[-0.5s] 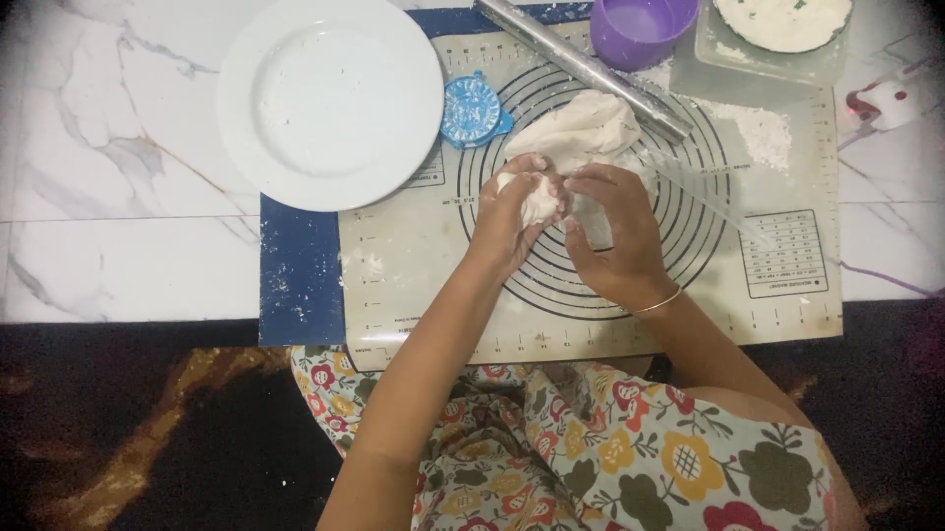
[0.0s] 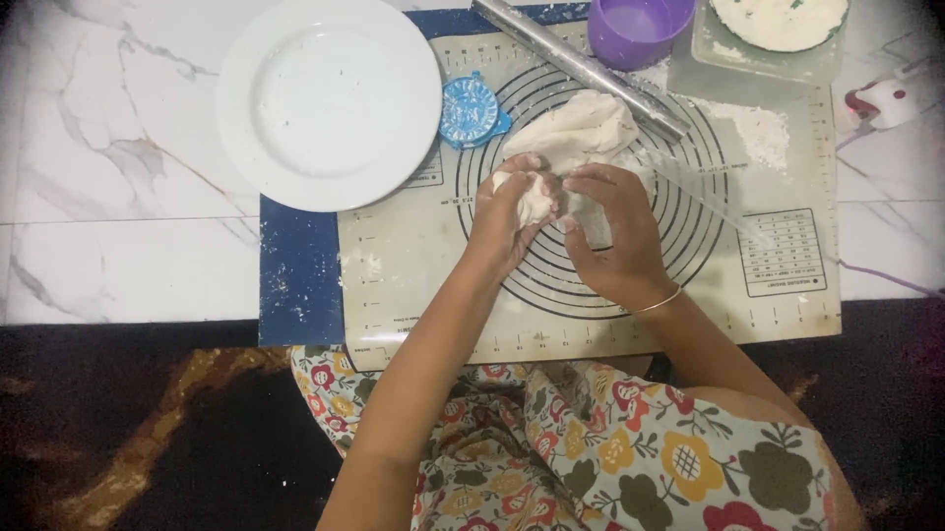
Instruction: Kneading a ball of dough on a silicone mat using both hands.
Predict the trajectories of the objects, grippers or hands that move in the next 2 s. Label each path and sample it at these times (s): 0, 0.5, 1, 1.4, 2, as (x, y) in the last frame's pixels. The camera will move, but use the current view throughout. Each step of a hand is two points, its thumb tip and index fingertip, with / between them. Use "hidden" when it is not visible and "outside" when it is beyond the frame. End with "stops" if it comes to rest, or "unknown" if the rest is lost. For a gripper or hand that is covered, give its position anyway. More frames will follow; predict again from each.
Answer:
left hand: (534, 175)/(539, 157) (456, 146)/(530, 139) (477, 151)/(536, 188) (484, 155)/(536, 210) (477, 151)/(526, 206)

